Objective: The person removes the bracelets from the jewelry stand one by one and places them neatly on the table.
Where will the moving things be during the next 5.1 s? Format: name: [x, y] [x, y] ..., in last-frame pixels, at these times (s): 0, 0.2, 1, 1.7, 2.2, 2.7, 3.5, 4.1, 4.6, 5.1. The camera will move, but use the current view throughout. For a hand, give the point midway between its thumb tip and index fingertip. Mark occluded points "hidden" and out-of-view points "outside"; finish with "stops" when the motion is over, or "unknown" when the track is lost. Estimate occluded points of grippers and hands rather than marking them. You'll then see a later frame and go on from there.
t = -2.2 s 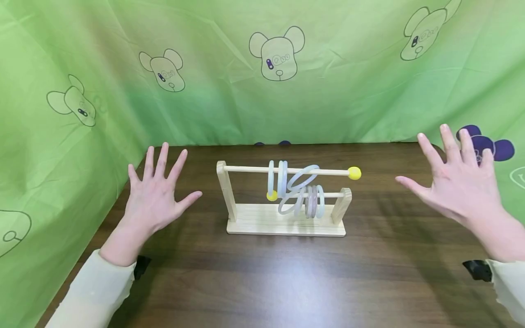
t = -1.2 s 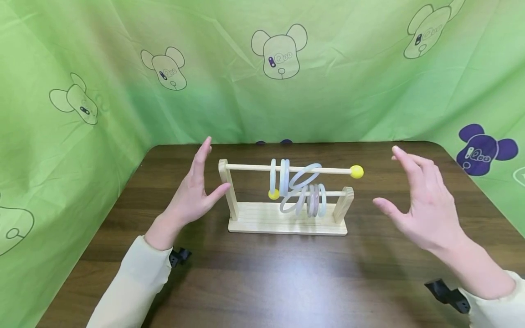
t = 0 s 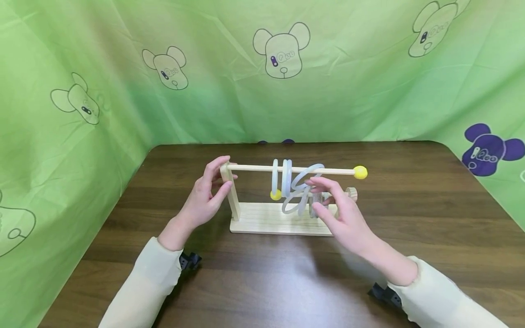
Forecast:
pale blue translucent bangle: [308, 177] [308, 177] [307, 176] [308, 177] [307, 178] [310, 173] [340, 173] [357, 172] [387, 159] [400, 150]
right hand: [326, 192] [320, 191] [313, 192] [313, 188] [314, 188] [325, 185] [355, 184] [384, 179] [419, 160] [433, 146]

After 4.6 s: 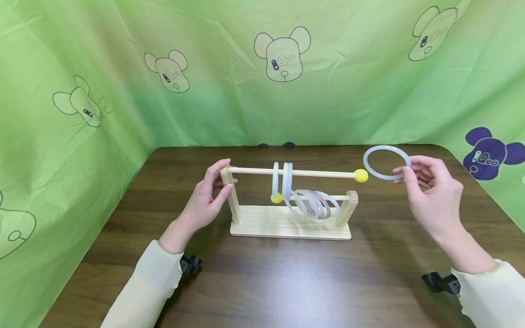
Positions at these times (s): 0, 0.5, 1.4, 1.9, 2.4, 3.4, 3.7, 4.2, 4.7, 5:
pale blue translucent bangle: [387, 162] [402, 152] [382, 166] [375, 178] [370, 184] stops
right hand: [419, 163] [434, 149] [407, 158] [398, 170] [390, 176] [390, 173] [398, 166] [403, 159] [399, 166] [381, 180]

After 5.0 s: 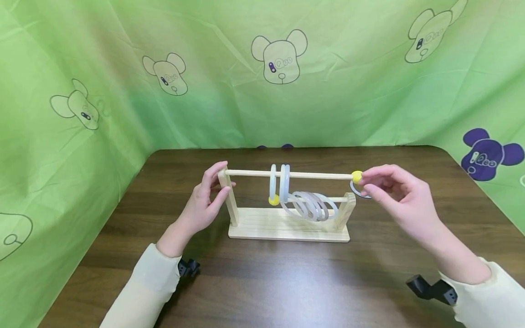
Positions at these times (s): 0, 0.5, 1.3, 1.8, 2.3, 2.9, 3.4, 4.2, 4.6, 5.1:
lavender translucent bangle: [287, 183] [287, 183] [287, 183] [286, 183] [292, 184] [299, 186] [306, 187] [322, 187] [330, 187] [343, 184]
right hand: [377, 181] [333, 197] [301, 199] [298, 200] [308, 196] [323, 190] [333, 187] [350, 186] [359, 187] [374, 185]

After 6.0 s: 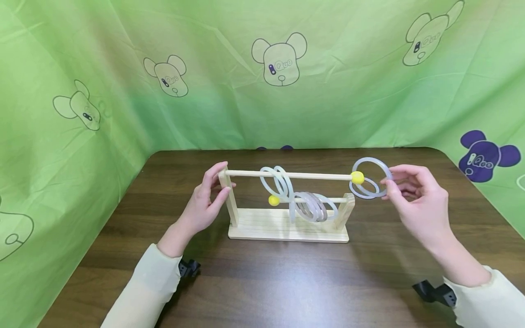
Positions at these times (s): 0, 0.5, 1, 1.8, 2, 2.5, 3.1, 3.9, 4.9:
lavender translucent bangle: [372, 177] [394, 174] [406, 173] [399, 186] [399, 189] [396, 190] stops
right hand: [404, 176] [425, 172] [434, 166] [423, 176] [420, 178] [415, 182] [413, 183] [410, 174] [388, 169]

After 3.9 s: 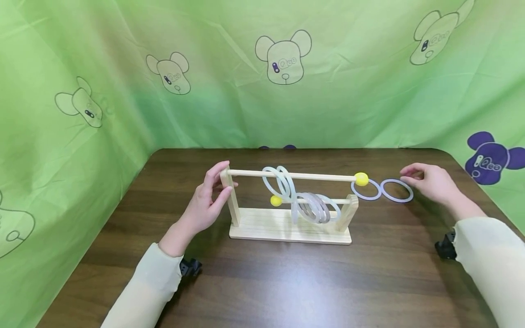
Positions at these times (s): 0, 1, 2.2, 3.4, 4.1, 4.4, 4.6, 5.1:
pale green translucent bangle: [285, 184] [285, 184] [285, 184] [288, 186] [306, 187] [311, 187] [316, 188] [330, 188]
right hand: [415, 176] [394, 171] [322, 197] [309, 195] [330, 190] [338, 190] [343, 190] [353, 188]

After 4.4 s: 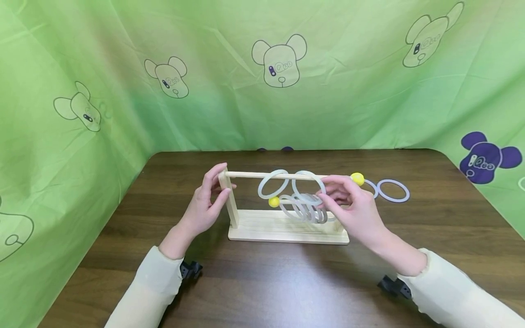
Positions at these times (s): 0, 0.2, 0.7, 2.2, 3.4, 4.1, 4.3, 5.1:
pale green translucent bangle: [308, 188] [313, 188] [326, 188] [368, 179] [427, 174] [439, 187] [436, 191] [430, 197]
right hand: [334, 190] [339, 190] [349, 187] [398, 178] [458, 167] [468, 178] [462, 181] [454, 192]

